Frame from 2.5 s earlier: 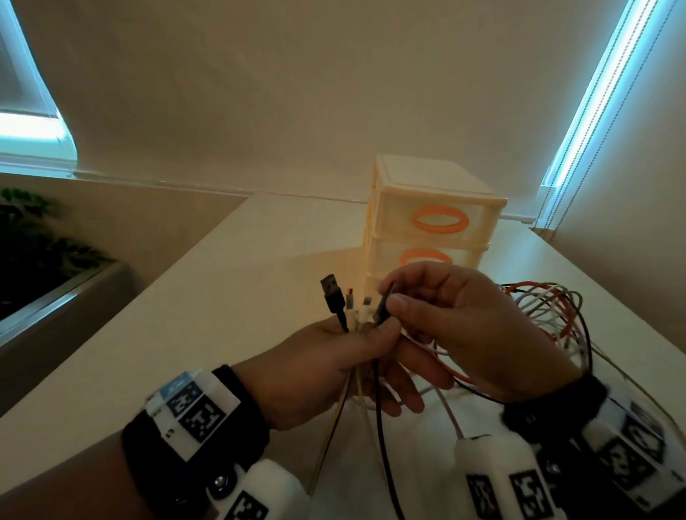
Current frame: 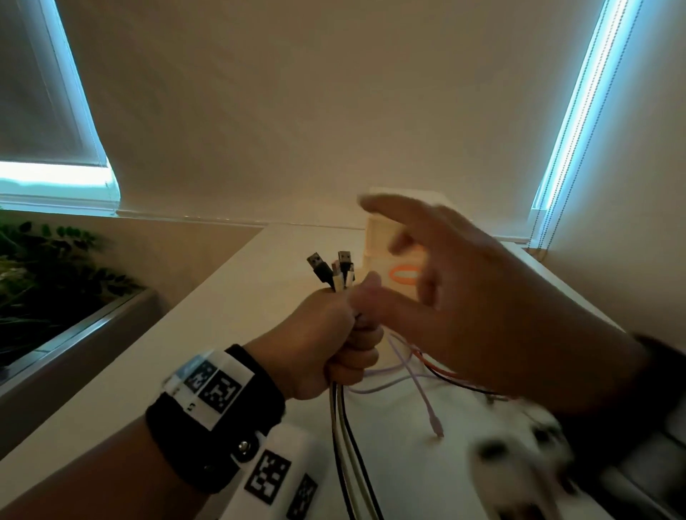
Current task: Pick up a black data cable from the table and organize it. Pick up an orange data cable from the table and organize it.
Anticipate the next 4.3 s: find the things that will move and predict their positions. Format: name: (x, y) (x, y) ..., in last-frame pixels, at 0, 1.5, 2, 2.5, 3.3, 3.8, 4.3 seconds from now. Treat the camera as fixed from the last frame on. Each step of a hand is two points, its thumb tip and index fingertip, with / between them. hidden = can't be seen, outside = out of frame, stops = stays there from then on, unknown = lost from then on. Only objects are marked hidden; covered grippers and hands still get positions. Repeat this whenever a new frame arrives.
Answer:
bundle of black and white cables: (338, 391) (319, 323) hidden hidden hidden hidden (263, 390)
left hand: (378, 287)/(350, 317) (308, 198)/(299, 230) unknown
right hand: (373, 289)/(367, 197) (345, 364)/(357, 407) unknown

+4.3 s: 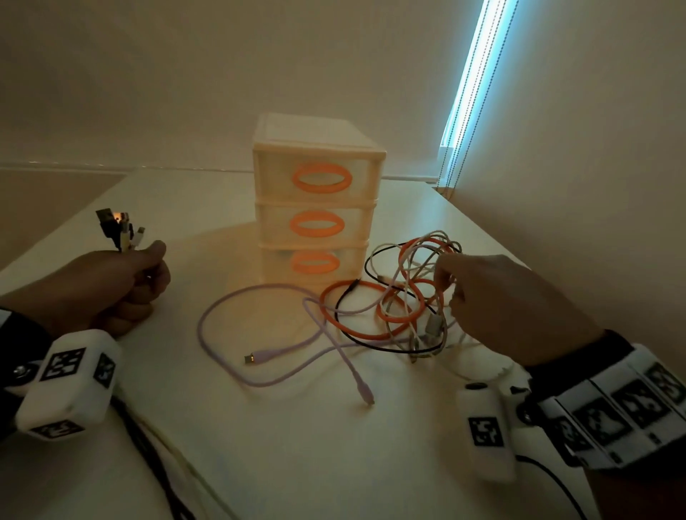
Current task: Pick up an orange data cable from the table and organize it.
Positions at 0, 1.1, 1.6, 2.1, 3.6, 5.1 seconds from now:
bundle of black and white cables: (120, 407) (128, 403) (135, 406) (135, 408) (173, 338) (131, 311)
orange data cable: (391, 300) (395, 302) (393, 296) (411, 281) (261, 275) (256, 272)
tangle of white and black cables: (418, 300) (418, 300) (416, 302) (429, 285) (405, 286) (385, 285)
left hand: (169, 248)/(156, 284) (164, 239)/(156, 284) (161, 239)/(155, 283) (159, 237)/(154, 282) (183, 215)/(224, 245) (127, 179)/(122, 214)
right hand: (455, 288)/(438, 290) (441, 309)/(429, 310) (436, 316)/(426, 310) (429, 181)/(425, 187) (279, 276)/(277, 290) (285, 270)/(291, 282)

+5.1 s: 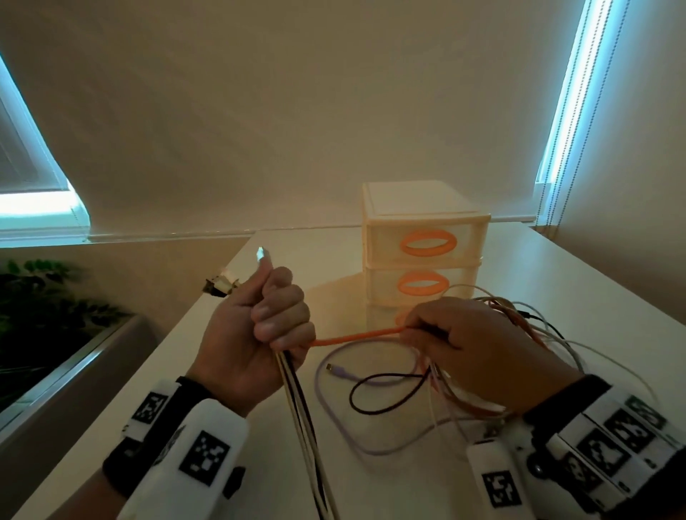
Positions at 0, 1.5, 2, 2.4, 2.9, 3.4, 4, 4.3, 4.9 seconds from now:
bundle of black and white cables: (286, 370) (318, 406) (317, 408) (303, 397) (289, 388) (299, 399) (300, 400) (294, 396) (297, 390)
orange data cable: (375, 333) (470, 327) (474, 326) (497, 284) (493, 297) (467, 297) (460, 293) (490, 313) (463, 309)
tangle of white and black cables: (504, 348) (435, 371) (434, 375) (431, 350) (420, 350) (405, 352) (407, 351) (405, 357) (398, 362)
light purple cable: (364, 402) (366, 428) (369, 428) (370, 419) (357, 418) (354, 422) (350, 412) (353, 407) (343, 401)
left hand: (282, 261)/(283, 292) (330, 298)/(352, 323) (329, 298)/(352, 325) (305, 290)/(325, 319) (279, 285)/(304, 311) (294, 292)/(317, 317) (291, 297)/(313, 324) (281, 295)/(305, 323) (279, 286)/(305, 312)
right hand: (405, 334)/(408, 344) (499, 323)/(493, 309) (481, 332)/(491, 334) (549, 266)/(553, 263) (539, 284)/(553, 270) (477, 398)/(490, 405) (524, 332)/(522, 323) (653, 274)/(679, 257) (548, 322)/(540, 320)

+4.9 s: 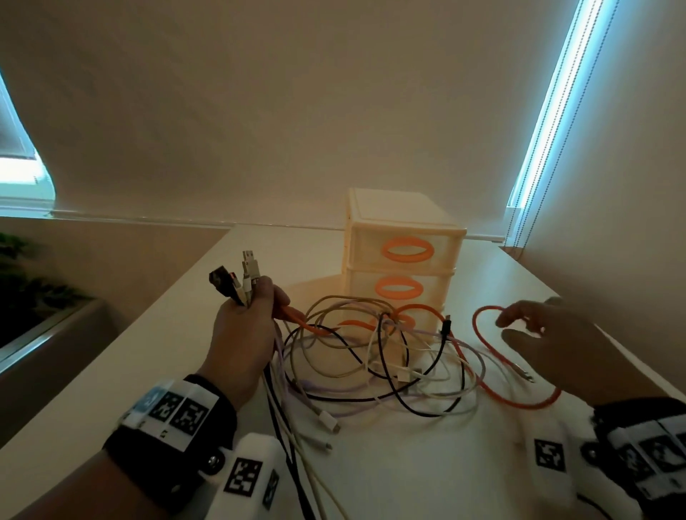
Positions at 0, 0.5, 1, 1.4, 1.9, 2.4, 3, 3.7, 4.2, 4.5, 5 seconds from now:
bundle of black and white cables: (270, 381) (272, 378) (272, 388) (268, 387) (285, 410) (269, 377) (287, 390) (262, 357) (278, 385) (275, 384) (268, 386)
orange data cable: (434, 313) (348, 330) (376, 303) (370, 292) (339, 313) (361, 313) (378, 316) (348, 313) (367, 314) (366, 318) (367, 361)
tangle of white and black cables: (370, 359) (342, 359) (359, 357) (367, 352) (358, 378) (357, 357) (379, 365) (366, 353) (385, 361) (353, 372) (377, 367)
light purple cable: (316, 391) (304, 388) (327, 389) (318, 382) (330, 409) (324, 387) (346, 403) (331, 396) (335, 404) (331, 407) (333, 399)
left hand: (261, 277)/(284, 305) (261, 270)/(286, 298) (265, 275)/(287, 307) (262, 271)/(286, 304) (318, 289)/(338, 307) (268, 263)/(287, 290) (304, 275)/(321, 308) (239, 264)/(261, 277) (278, 266)/(303, 292) (262, 264)/(288, 287) (252, 272)/(276, 289)
right hand: (508, 332)/(501, 329) (367, 332)/(357, 329) (399, 300)/(416, 305) (408, 279)/(400, 292) (350, 314)/(375, 330) (415, 336)/(421, 320) (436, 284)/(440, 268) (439, 303)/(441, 305) (481, 299)/(463, 264) (395, 360)/(396, 368) (503, 284)/(511, 307)

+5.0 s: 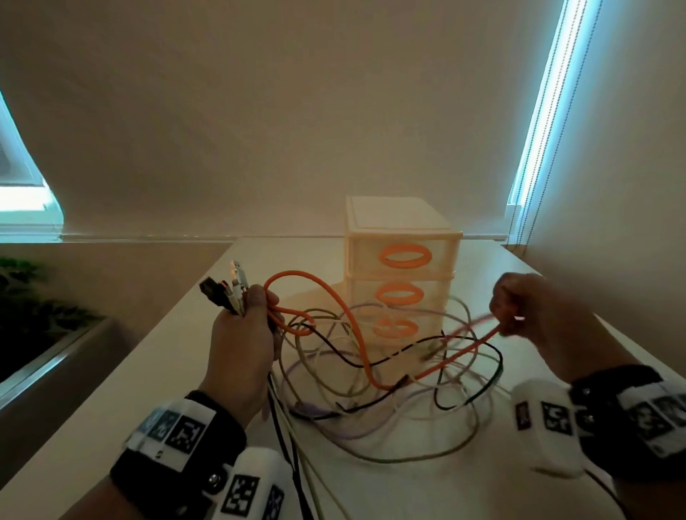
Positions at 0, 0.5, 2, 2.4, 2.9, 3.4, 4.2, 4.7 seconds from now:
bundle of black and white cables: (273, 399) (281, 405) (229, 380) (251, 376) (292, 401) (288, 374) (303, 370) (290, 370)
orange data cable: (370, 370) (357, 261) (414, 281) (410, 311) (471, 371) (382, 322) (357, 374) (373, 367)
tangle of white and black cables: (381, 375) (348, 372) (359, 371) (359, 371) (359, 371) (406, 368) (447, 358) (442, 348)
light purple cable: (338, 410) (341, 409) (327, 389) (327, 407) (331, 436) (343, 408) (363, 416) (363, 416)
left hand: (253, 287)/(277, 302) (268, 284)/(291, 298) (201, 293)/(216, 303) (214, 254)/(238, 277) (297, 287)/(323, 307) (284, 282)/(318, 292) (304, 286)/(345, 304) (282, 277)/(302, 306)
right hand: (501, 285)/(510, 308) (371, 316)/(366, 329) (536, 254)/(527, 267) (526, 241)/(509, 186) (325, 348)/(320, 331) (397, 325)/(397, 330) (340, 387)/(338, 357) (362, 381)/(363, 380)

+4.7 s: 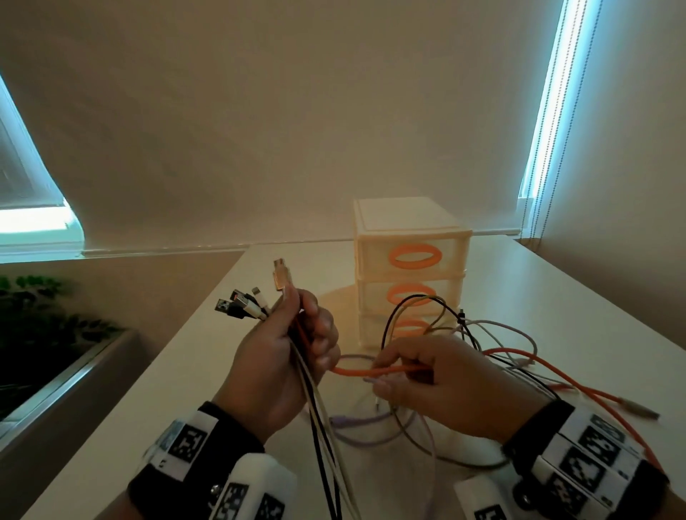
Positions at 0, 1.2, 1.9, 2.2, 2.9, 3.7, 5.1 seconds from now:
bundle of black and white cables: (304, 375) (302, 374) (307, 415) (344, 394) (285, 376) (344, 415) (238, 367)
orange data cable: (386, 370) (355, 363) (375, 366) (379, 381) (348, 365) (371, 416) (355, 317)
tangle of white and black cables: (456, 348) (454, 344) (456, 347) (493, 353) (448, 344) (481, 357) (468, 350)
left hand: (293, 284)/(314, 312) (286, 285)/(303, 310) (329, 302)/(331, 335) (363, 326)/(364, 368) (274, 281)/(279, 306) (377, 345)/(361, 385) (202, 264)/(206, 296)
right hand: (376, 384)/(377, 383) (373, 366)/(381, 384) (409, 336)/(430, 358) (384, 322)/(376, 334) (389, 370)/(392, 386) (398, 318)/(408, 335) (477, 298)/(503, 323)

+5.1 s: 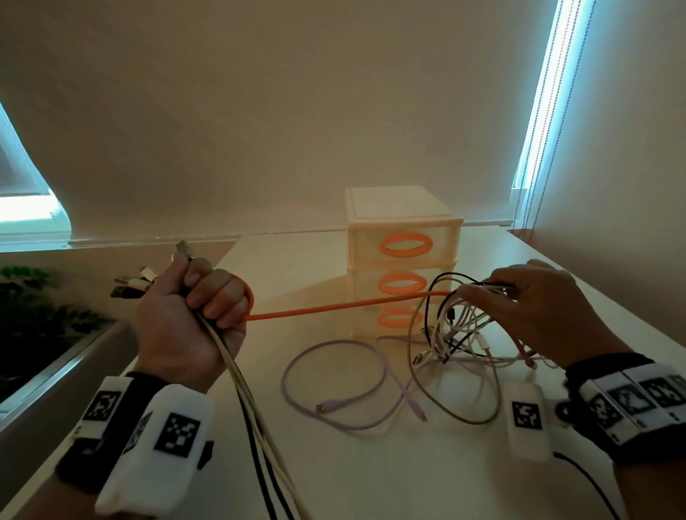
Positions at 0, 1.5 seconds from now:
bundle of black and white cables: (225, 356) (323, 375)
orange data cable: (343, 306) (350, 346)
tangle of white and black cables: (456, 338) (503, 342)
left hand: (187, 251)/(191, 284) (324, 289)/(332, 333)
right hand: (465, 286)/(492, 311) (367, 333)/(360, 338)

